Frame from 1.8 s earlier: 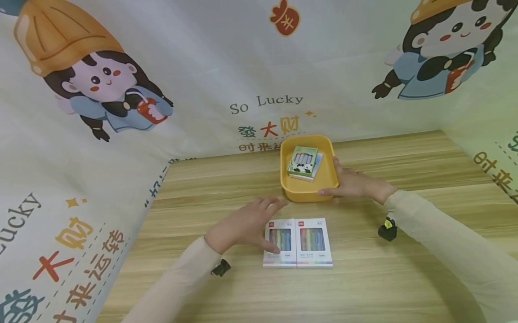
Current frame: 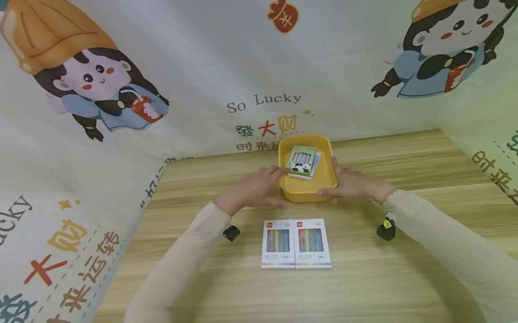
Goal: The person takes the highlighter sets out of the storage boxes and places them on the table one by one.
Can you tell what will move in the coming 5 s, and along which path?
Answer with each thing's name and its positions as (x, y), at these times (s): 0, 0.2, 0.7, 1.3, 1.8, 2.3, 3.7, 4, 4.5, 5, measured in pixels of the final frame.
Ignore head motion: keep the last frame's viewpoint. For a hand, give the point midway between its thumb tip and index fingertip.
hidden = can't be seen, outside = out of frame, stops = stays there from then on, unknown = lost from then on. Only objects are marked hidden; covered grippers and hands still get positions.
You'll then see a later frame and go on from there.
left hand: (281, 186) (282, 183) (285, 173) (290, 165) (294, 161) (296, 157) (304, 158) stops

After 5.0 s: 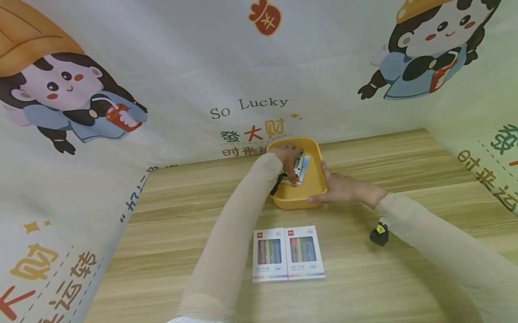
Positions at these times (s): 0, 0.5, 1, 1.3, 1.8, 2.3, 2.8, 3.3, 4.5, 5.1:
green panda highlighter box: (291, 168) (291, 167) (290, 167) (290, 166) (289, 165) (287, 162) (283, 159) (278, 158) (266, 161) (258, 165)
left hand: (291, 165) (291, 166) (290, 165) (291, 164) (291, 163) (287, 159) (284, 157) (279, 155) (268, 159) (260, 162)

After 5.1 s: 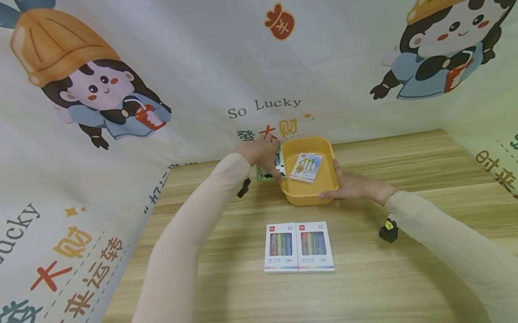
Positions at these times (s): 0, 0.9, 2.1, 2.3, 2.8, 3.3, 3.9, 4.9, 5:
green panda highlighter box: (271, 161) (263, 173) (254, 184) (252, 189) (248, 197) (244, 205) (241, 215) (240, 228) (240, 229)
left hand: (273, 160) (266, 168) (259, 180) (257, 183) (252, 192) (249, 200) (248, 210) (247, 223) (247, 224)

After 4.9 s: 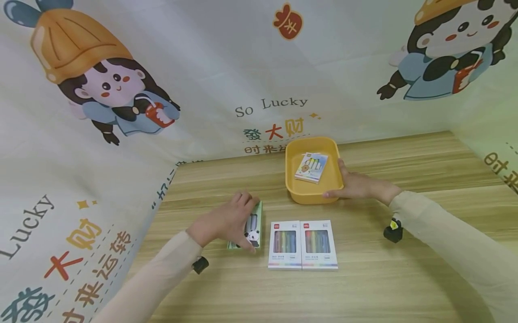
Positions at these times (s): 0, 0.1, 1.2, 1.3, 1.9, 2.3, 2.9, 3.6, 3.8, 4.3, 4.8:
green panda highlighter box: (245, 225) (245, 226) (250, 237) (250, 238) (252, 242) stops
left hand: (252, 220) (252, 221) (256, 231) (256, 231) (257, 236) stops

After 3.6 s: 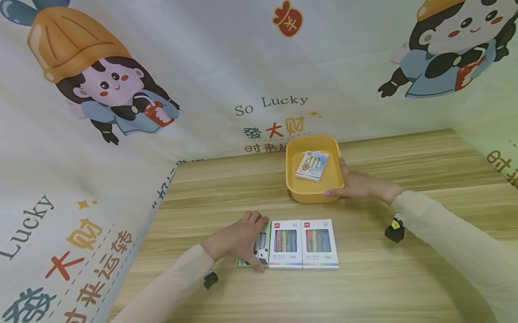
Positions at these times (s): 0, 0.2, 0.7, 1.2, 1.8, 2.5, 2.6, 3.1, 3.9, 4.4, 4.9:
left hand: (261, 237) (261, 238) (261, 238) (260, 238) (261, 238) (262, 232) (262, 228) (267, 215) (281, 194) (289, 185) (294, 174)

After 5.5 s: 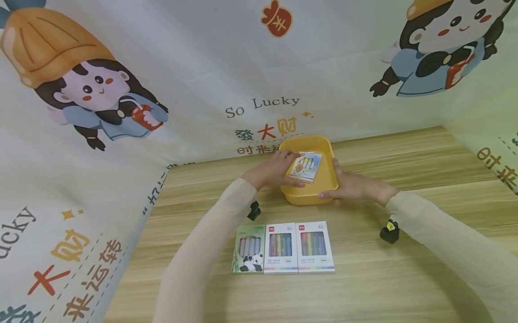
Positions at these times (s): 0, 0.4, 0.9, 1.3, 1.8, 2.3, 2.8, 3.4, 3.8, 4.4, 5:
left hand: (293, 169) (298, 164) (298, 157) (300, 152) (305, 149) (304, 152) (306, 159) (308, 164) stops

